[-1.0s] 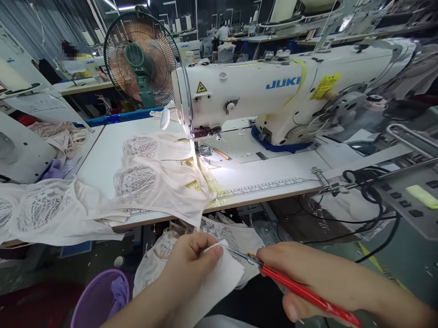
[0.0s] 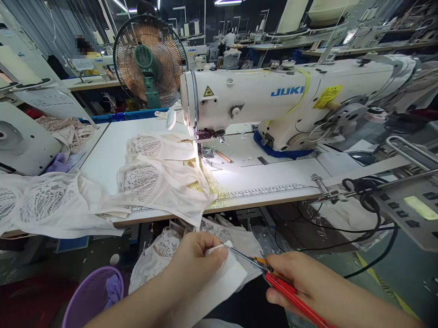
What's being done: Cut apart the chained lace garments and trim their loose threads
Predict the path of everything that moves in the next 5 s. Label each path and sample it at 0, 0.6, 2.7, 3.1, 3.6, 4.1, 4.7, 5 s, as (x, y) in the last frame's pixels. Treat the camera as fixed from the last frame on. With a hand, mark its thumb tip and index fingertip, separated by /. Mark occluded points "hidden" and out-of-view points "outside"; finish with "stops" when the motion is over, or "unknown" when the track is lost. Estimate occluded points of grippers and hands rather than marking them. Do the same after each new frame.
red and orange handled scissors: (278, 284) (299, 274) hidden (220, 199) (228, 194) (249, 275) (240, 254) (233, 244)
white lace bra piece: (219, 287) (207, 284) (217, 274) (204, 270) stops
white lace bra piece: (162, 187) (162, 187) (162, 187) (162, 187) (157, 195) (175, 279) (187, 291) (177, 294)
left hand: (225, 250)/(219, 262) (219, 244)/(217, 256) (181, 300)/(188, 281) (134, 177)/(136, 170) (117, 179)/(118, 183) unknown
right hand: (266, 292)/(290, 291) (257, 269)/(263, 268) unknown

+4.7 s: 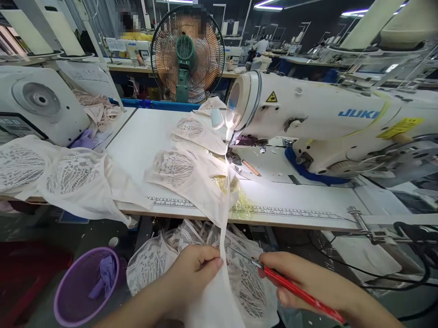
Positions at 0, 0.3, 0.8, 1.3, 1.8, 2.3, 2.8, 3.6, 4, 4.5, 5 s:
red and orange handled scissors: (277, 277) (269, 264) (256, 261) (275, 260) (297, 295) (301, 275) (273, 271) (295, 289) (295, 286) (299, 287) (295, 289)
white lace bra piece: (209, 301) (197, 300) (197, 300) (257, 297) (275, 287) (278, 288) (268, 293) (256, 282) (258, 279) (264, 279) (286, 304)
left hand: (221, 260)/(218, 279) (214, 259)/(201, 273) (215, 262)/(209, 277) (241, 256)/(257, 258) (244, 261)/(244, 266) (241, 259)/(240, 262) (245, 272)/(245, 272) (237, 257)/(230, 257) (238, 252)/(224, 251) (237, 246)/(226, 246) (270, 274)/(268, 281)
right hand: (271, 299)/(276, 292) (264, 287)/(271, 277) (248, 285)/(263, 268) (261, 269)/(250, 274) (274, 287)/(284, 288) (277, 277)/(281, 278) (262, 283)/(268, 273) (268, 272)/(272, 278) (269, 268)/(272, 273) (271, 268)/(275, 273) (270, 278)/(280, 280)

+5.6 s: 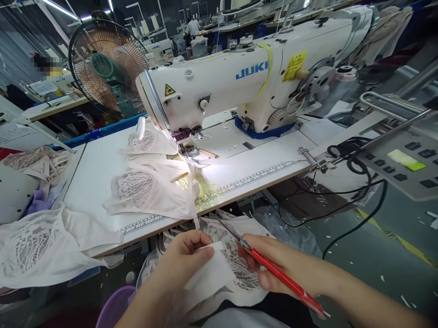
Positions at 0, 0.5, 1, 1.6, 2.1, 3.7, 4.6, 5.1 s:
red and orange handled scissors: (261, 261) (260, 282) (263, 279) (272, 271) (244, 274) hidden (215, 228) (283, 295)
white lace bra piece: (209, 278) (206, 280) (207, 278) (208, 275) (202, 277) (230, 275) (220, 282) (220, 282)
white lace bra piece: (151, 191) (151, 191) (151, 191) (151, 191) (151, 191) (151, 191) (103, 244) (214, 300)
left hand: (216, 248)/(210, 253) (212, 248)/(208, 255) (214, 247)/(208, 253) (213, 247)/(211, 253) (211, 244)/(208, 251) outside/(222, 315) unknown
right hand: (250, 281)/(255, 267) (248, 298)/(265, 287) (247, 286)/(266, 286) (238, 275)/(238, 264) (223, 270)/(223, 263) unknown

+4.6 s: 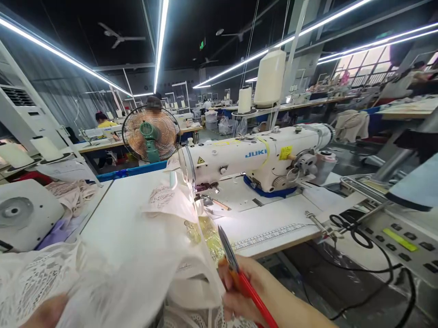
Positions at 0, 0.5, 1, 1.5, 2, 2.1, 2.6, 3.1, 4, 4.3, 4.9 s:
red and orange handled scissors: (243, 282) outside outside (254, 323) (243, 311) (243, 314) outside outside outside outside outside
white lace bra piece: (137, 282) outside outside outside outside outside outside outside outside outside outside
right hand: (219, 301)/(231, 285) outside outside outside outside (230, 327)/outside outside outside outside outside outside

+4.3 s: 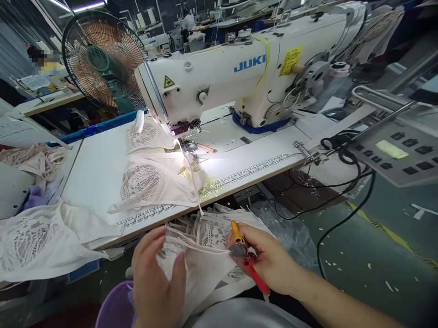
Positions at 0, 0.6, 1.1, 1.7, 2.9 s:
red and orange handled scissors: (249, 262) (236, 259) (254, 257) (253, 270) (244, 256)
left hand: (184, 253)/(181, 239) (210, 246)/(215, 252) (204, 247)/(209, 255) (209, 245)/(209, 257) (206, 242)/(207, 254)
right hand: (234, 255)/(236, 254) (220, 263)/(229, 254) (240, 276)/(250, 265) (242, 293)/(258, 273) (220, 273)/(227, 260)

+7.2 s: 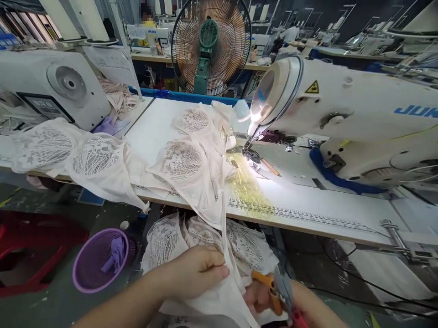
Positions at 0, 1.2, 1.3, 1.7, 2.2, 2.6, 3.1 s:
red and orange handled scissors: (286, 301) (295, 279) (295, 278) (318, 271) (273, 271) (293, 284) (307, 303)
white lace bra piece: (212, 296) (252, 273) (251, 277) (262, 274) (260, 296) (265, 294) (252, 279)
left hand: (227, 269)/(210, 276) (254, 258)/(255, 272) (254, 256)/(257, 270) (246, 244)/(242, 223) (257, 272)/(261, 278) (260, 262)/(261, 266) (259, 258)/(247, 251)

